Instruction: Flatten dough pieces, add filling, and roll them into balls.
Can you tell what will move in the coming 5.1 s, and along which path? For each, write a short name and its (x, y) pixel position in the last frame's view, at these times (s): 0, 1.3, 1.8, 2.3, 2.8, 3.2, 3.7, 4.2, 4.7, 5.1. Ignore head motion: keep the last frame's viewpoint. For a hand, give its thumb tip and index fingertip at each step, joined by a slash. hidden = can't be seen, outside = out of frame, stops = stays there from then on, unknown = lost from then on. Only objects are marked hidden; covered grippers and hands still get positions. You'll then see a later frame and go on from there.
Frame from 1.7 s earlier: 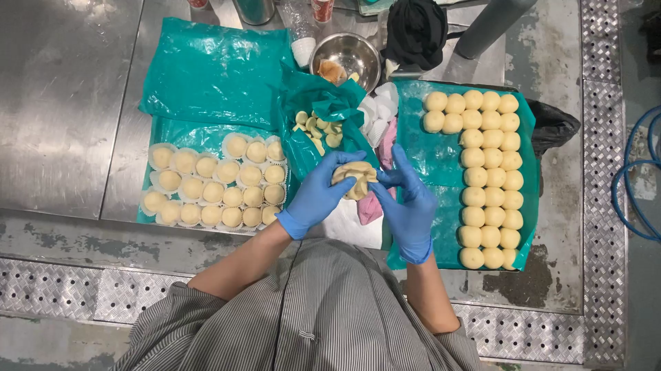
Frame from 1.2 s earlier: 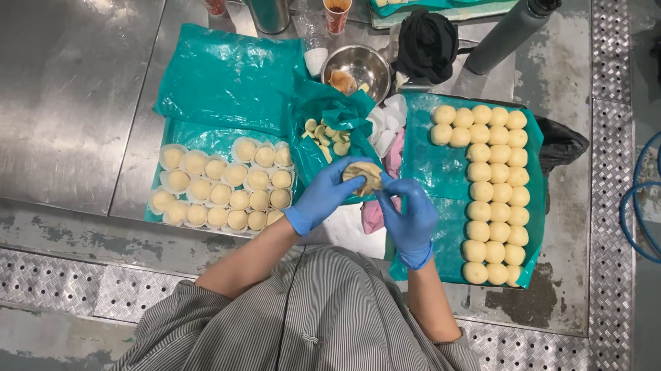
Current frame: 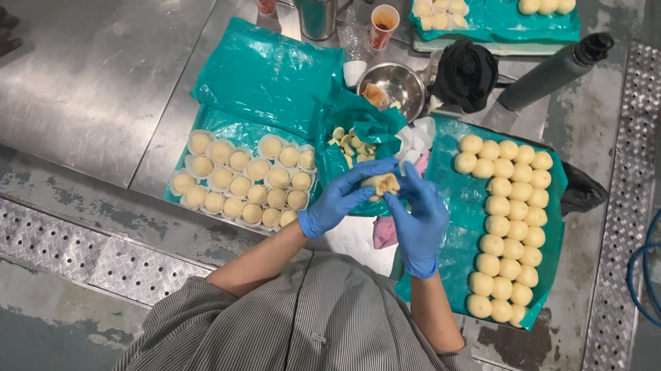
pale dough ball: (381, 184) (357, 197) (365, 173) (356, 161) (339, 158) (385, 215) (428, 268) (436, 240) (401, 188) (376, 185)
white paper baking cup: hidden hidden hidden hidden hidden hidden hidden (420, 152) (375, 189) (366, 186)
left hand: (375, 192)/(389, 167) (357, 184)/(357, 159) (357, 162)/(376, 161) (338, 152)/(353, 145) (323, 151)/(333, 142) (330, 205)/(348, 196) (407, 153)/(419, 144) (415, 155)/(417, 149) (377, 180)/(386, 172) (359, 172)/(372, 172)
right hand: (384, 196)/(404, 169) (360, 207)/(363, 182) (370, 190)/(363, 174) (354, 184)/(354, 160) (348, 208)/(340, 181) (340, 194)/(341, 179) (447, 248)/(436, 259) (451, 248)/(441, 228) (407, 190)/(412, 163) (363, 189)/(387, 166)

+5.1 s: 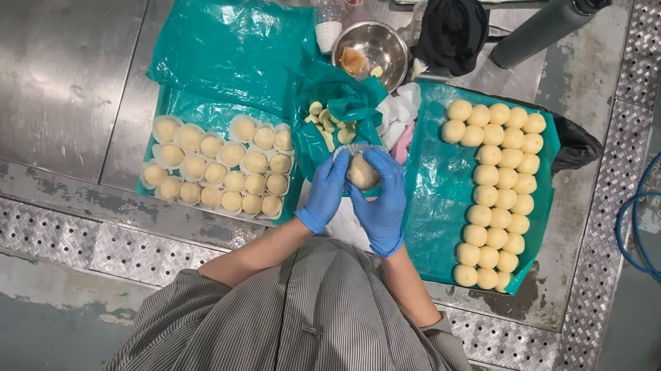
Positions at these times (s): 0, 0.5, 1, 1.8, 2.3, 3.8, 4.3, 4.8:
pale dough ball: (362, 171) (364, 168) (330, 161) (265, 128) (235, 112) stops
pale dough ball: (453, 131) (453, 131) (453, 131) (453, 131) (453, 131) (407, 182) (364, 196) (364, 199)
white paper baking cup: (354, 165) (349, 170) (330, 165) (264, 130) (233, 114) stops
left hand: (344, 155)/(360, 152) (332, 156)/(353, 158) (332, 162)/(336, 148) (230, 112)/(223, 91) (351, 172)/(365, 161) (355, 184)/(358, 167) (353, 196)/(358, 187) (351, 200)/(362, 195)
right hand: (346, 180)/(370, 157) (348, 180)/(379, 152) (323, 172)/(337, 144) (396, 188)/(410, 169) (459, 112)/(472, 97) (397, 194)/(412, 183) (371, 201)/(378, 188) (369, 201)/(370, 192)

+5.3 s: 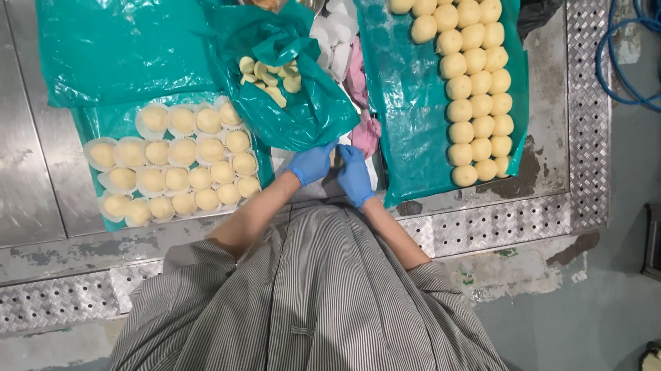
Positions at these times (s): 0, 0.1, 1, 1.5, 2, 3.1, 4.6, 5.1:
pale dough ball: (334, 156) (334, 154) (340, 138) (342, 150) (353, 154) (272, 178) (404, 188) (409, 215)
pale yellow filling slice: hidden hidden hidden hidden hidden hidden (407, 190) (415, 210)
left hand: (326, 158)/(336, 140) (326, 157)/(335, 137) (324, 173)/(331, 153) (340, 159)/(343, 132) (343, 159)/(350, 141) (269, 180)/(267, 163) (404, 185)/(416, 164) (400, 208)/(428, 193)
right hand: (343, 163)/(336, 143) (343, 164)/(337, 143) (339, 190)/(338, 162) (346, 155)/(353, 129) (348, 189)/(344, 170) (300, 66)/(301, 63) (417, 210)/(431, 197) (419, 235)/(428, 228)

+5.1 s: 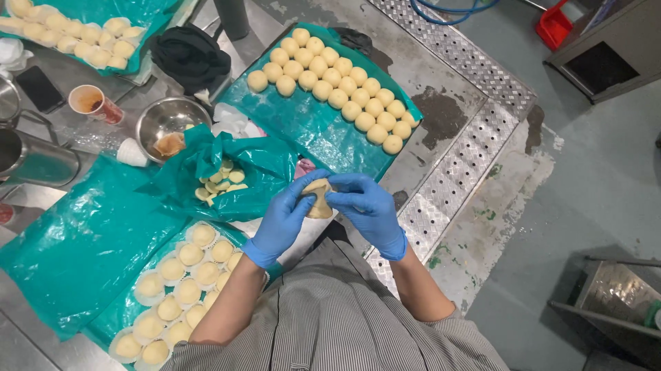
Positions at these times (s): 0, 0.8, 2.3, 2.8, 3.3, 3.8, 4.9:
pale dough ball: (318, 198) (218, 232) (125, 332) (115, 363) (130, 350) outside (99, 366)
left hand: (314, 199)/(321, 174) (233, 220)/(222, 197) (157, 306)/(132, 302) (128, 336)/(90, 311) (128, 300)/(161, 279) (87, 356)/(97, 321) (99, 346)/(100, 321)
right hand: (334, 205)/(332, 195) (238, 218)/(224, 204) (164, 295)/(139, 296) (169, 308)/(134, 303) (156, 327)/(118, 347) (125, 339)/(87, 348) (184, 321)/(133, 337)

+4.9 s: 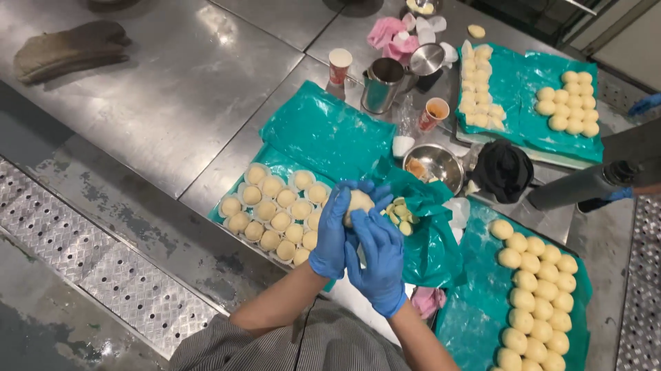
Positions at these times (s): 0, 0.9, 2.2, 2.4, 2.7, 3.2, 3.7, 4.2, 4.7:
pale dough ball: (357, 206) (470, 283) (346, 210) (337, 216) (331, 207) (308, 179) (289, 155) stops
white paper baking cup: hidden hidden (339, 213) (339, 218) (333, 211) (274, 156) (287, 155) stops
left hand: (341, 191)/(354, 185) (439, 189)/(442, 189) (336, 224)/(345, 210) (337, 221)/(346, 210) (334, 205)/(338, 193) (277, 150)/(277, 146) (314, 167)/(318, 161) (350, 241)/(360, 236) (363, 241)/(374, 238)
right hand: (351, 241)/(362, 217) (467, 280)/(462, 267) (339, 224)/(358, 201) (330, 227)/(348, 203) (334, 228)/(345, 200) (375, 258)/(394, 232) (470, 257)/(479, 252) (496, 250)/(501, 243) (478, 257)/(494, 258)

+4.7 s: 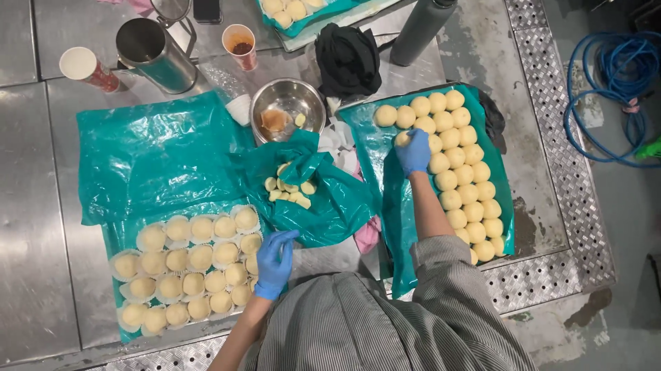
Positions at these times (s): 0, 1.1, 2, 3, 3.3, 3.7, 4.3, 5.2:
pale dough ball: (404, 140) (313, 274) (311, 262) (313, 253) (318, 251) (321, 254) (301, 287) (236, 278)
left hand: (290, 241)/(295, 233) (318, 251)/(324, 234) (314, 255)/(314, 231) (321, 277)/(318, 258) (326, 253)/(317, 229) (324, 239)/(322, 235) (316, 275)/(310, 262) (260, 246)/(267, 226)
right hand: (399, 143)/(411, 132) (329, 260)/(327, 242) (327, 259)/(322, 233) (326, 268)/(324, 257) (334, 244)/(332, 241) (330, 210)/(331, 207) (301, 190)/(306, 186) (282, 250)/(279, 245)

